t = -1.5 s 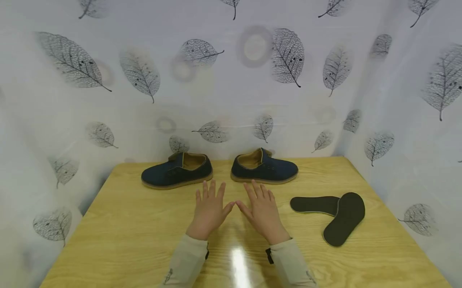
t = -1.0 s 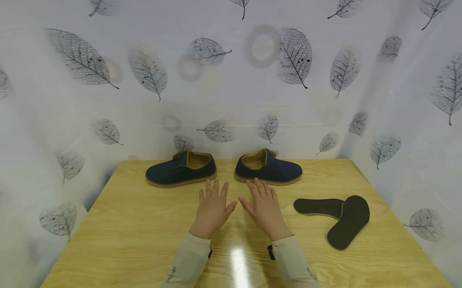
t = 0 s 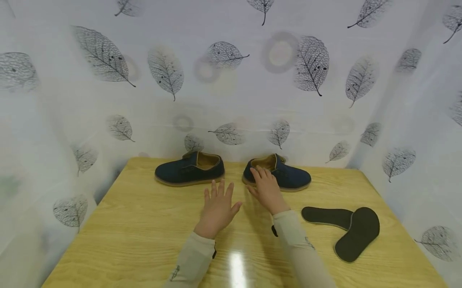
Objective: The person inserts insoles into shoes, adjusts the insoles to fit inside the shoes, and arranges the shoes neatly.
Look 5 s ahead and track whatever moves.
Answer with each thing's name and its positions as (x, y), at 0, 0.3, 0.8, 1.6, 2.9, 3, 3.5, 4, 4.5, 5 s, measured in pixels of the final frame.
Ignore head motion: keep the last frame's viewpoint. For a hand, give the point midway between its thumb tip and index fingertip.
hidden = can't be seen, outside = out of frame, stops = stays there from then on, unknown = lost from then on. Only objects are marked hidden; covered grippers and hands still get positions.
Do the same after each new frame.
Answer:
navy blue shoe: (279, 174) (279, 174) (279, 174) (277, 174) (277, 177) (277, 178) (278, 182) (278, 187) stops
right hand: (248, 178) (246, 173) (242, 170) (242, 174) (251, 192) (253, 196) (263, 212) (268, 224) (277, 199) (278, 199)

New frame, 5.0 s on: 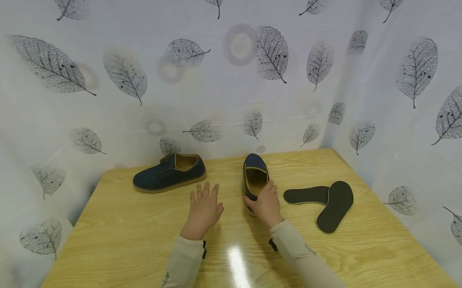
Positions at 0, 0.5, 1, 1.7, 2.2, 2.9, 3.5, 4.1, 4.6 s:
navy blue shoe: (256, 178) (257, 181) (260, 188) (261, 191) (262, 193) (262, 199) stops
right hand: (258, 189) (260, 194) (263, 203) (265, 207) (264, 207) (294, 196) (326, 198) (324, 214) (324, 214)

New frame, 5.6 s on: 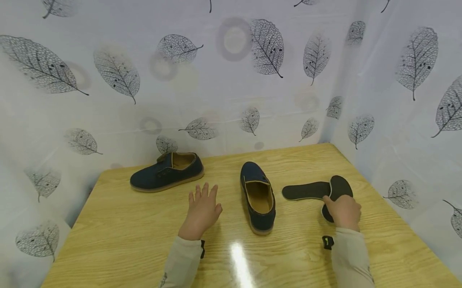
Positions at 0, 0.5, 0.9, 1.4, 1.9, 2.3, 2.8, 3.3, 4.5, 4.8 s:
black insole: (339, 197) (336, 190) (334, 180) (314, 172) (293, 171) (271, 173) (250, 188) (247, 199) stops
right hand: (331, 205) (336, 196) (336, 188) (319, 183) (299, 183) (281, 188) (263, 198) (260, 205) (252, 201) (253, 203)

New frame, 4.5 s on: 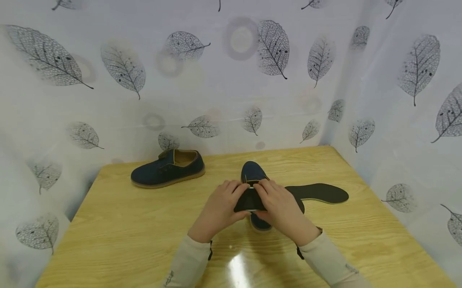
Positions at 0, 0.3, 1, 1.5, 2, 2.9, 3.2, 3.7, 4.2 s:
navy blue shoe: (256, 186) (256, 186) (256, 186) (256, 186) (271, 194) (271, 188) (269, 186) (267, 190) (267, 190)
black insole: (251, 200) (252, 200) (280, 208) (282, 220) (281, 222) (265, 209) (264, 209) (264, 206) (263, 200)
left hand: (249, 200) (250, 199) (230, 178) (240, 185) (256, 181) stops
right hand: (254, 200) (256, 202) (277, 200) (276, 212) (275, 213) (261, 201) (259, 202) (262, 226) (263, 212)

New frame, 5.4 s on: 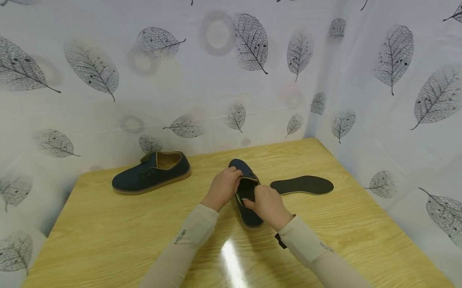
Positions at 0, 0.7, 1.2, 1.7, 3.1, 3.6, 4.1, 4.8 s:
left hand: (241, 178) (241, 177) (241, 178) (241, 178) (240, 183) (234, 185) (214, 185) (194, 172)
right hand: (249, 204) (247, 206) (255, 200) (251, 200) (229, 189) stops

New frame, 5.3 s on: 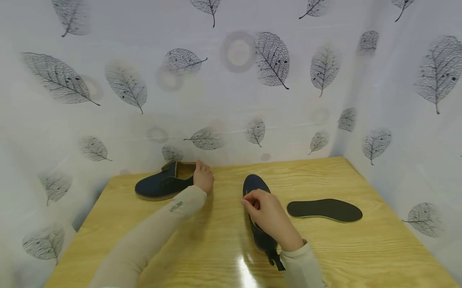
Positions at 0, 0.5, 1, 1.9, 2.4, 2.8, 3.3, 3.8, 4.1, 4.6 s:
navy blue shoe: (170, 182) (170, 182) (170, 180) (185, 183) (192, 191) (190, 194) (191, 196) (193, 194) (194, 195) (201, 203)
left hand: (210, 176) (209, 176) (208, 175) (214, 198) (215, 214) (209, 223) (192, 199) (194, 196) (194, 198) (200, 207)
right hand: (242, 204) (241, 205) (240, 205) (236, 206) (235, 207) (236, 207) (237, 206) (240, 205) (245, 203) (252, 197)

